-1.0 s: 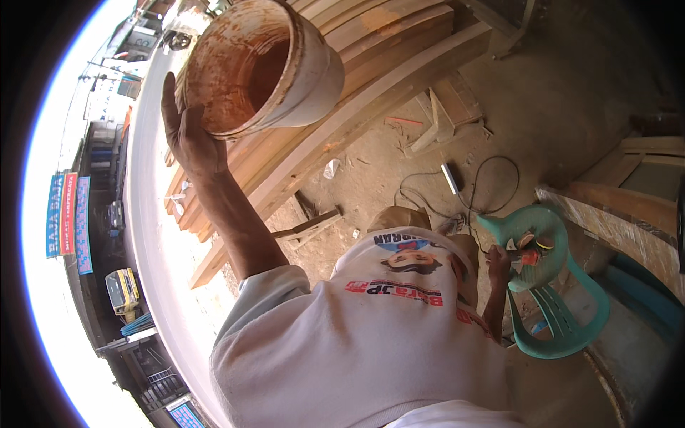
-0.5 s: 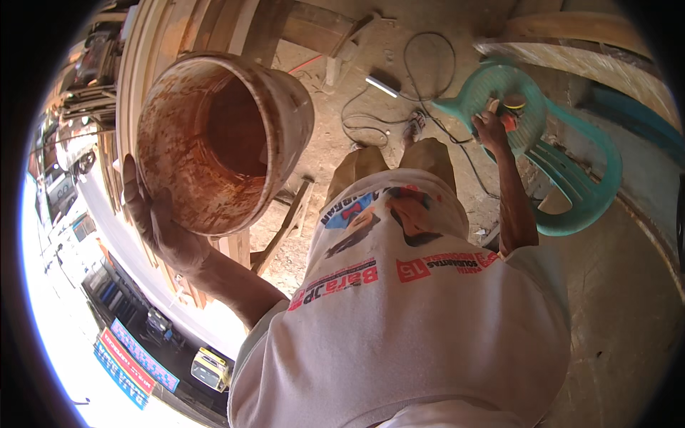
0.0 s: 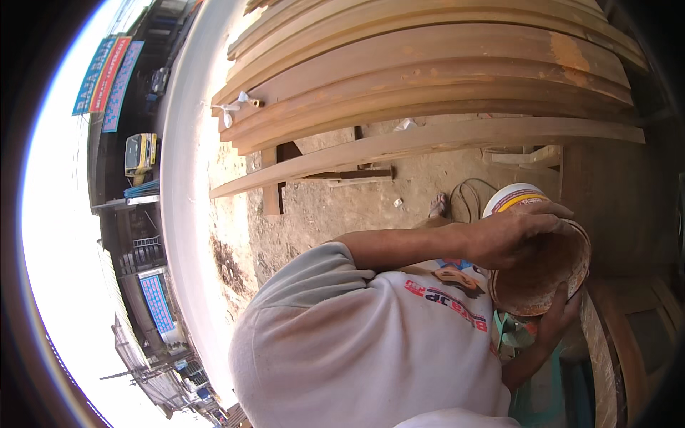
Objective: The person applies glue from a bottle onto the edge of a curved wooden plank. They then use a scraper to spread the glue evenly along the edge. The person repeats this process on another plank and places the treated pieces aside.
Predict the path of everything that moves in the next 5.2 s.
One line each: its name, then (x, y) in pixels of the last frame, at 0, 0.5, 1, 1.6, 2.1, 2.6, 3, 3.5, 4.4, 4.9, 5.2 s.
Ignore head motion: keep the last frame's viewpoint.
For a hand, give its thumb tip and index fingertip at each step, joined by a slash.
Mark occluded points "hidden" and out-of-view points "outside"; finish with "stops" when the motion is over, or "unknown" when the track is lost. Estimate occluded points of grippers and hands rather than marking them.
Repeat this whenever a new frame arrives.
stained white plastic bucket: (535, 257) (506, 216) (476, 209) (464, 210) (473, 216) (475, 227) (469, 231) (473, 230) (557, 347) (556, 348) (584, 309)
wooden-handled putty knife: (249, 101) (249, 101) (249, 101) (249, 101) (249, 101) (249, 101) (249, 101) (246, 99) (513, 191) (569, 160) (563, 144)
small white plastic spatula: (227, 118) (221, 121) (223, 123) (215, 124) (465, 184) (502, 217) (490, 217) (475, 217) (569, 349) (566, 351) (590, 317)
small white plastic spatula: (226, 107) (226, 107) (226, 107) (212, 124) (483, 185) (479, 197) (476, 205) (473, 212) (569, 337) (568, 340) (588, 307)
left hand: (538, 250)/(572, 225) (222, 127)/(219, 126) (229, 124)/(225, 129) (227, 105)/(229, 112) (481, 204)/(481, 205) (486, 245)/(493, 233) (470, 241)/(475, 225) (267, 88)/(250, 88) (494, 191)/(503, 188) (554, 162)/(561, 156) (553, 168)/(556, 165)
right hand: (567, 281)/(574, 264) (546, 232)/(554, 214) (508, 220)/(519, 208) (507, 225)/(515, 219) (510, 229)/(516, 225) (510, 246)/(516, 242) (505, 248)/(510, 244) (503, 249)/(508, 242) (548, 378)/(557, 374) (544, 380)/(542, 379) (583, 342)/(585, 340)

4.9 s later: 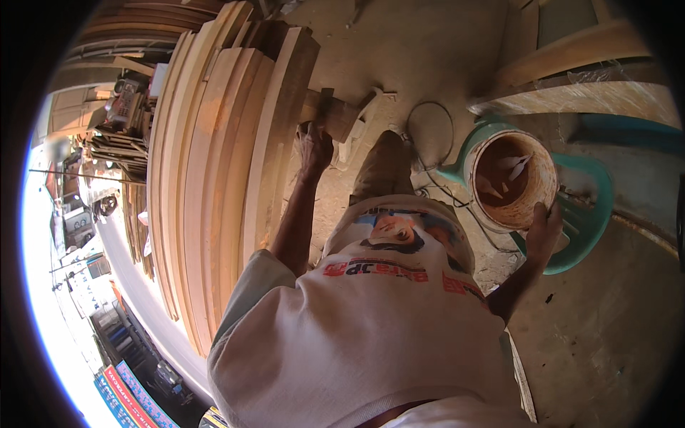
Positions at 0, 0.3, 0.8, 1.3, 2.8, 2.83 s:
stained white plastic bucket: (511, 180) (479, 134) outside outside outside outside
wooden-handled putty knife: (318, 123) (316, 115) (314, 148) (317, 103) hidden hidden
small white plastic spatula: (518, 169) (490, 134) outside outside outside outside
small white plastic spatula: (510, 162) (481, 130) outside outside outside outside
left hand: (325, 133)/(321, 124) (336, 131)/(337, 124) (344, 139)/(337, 128) (351, 99)/(336, 98) outside outside
right hand: (540, 205)/(543, 204) (515, 143)/(517, 138) outside outside outside outside

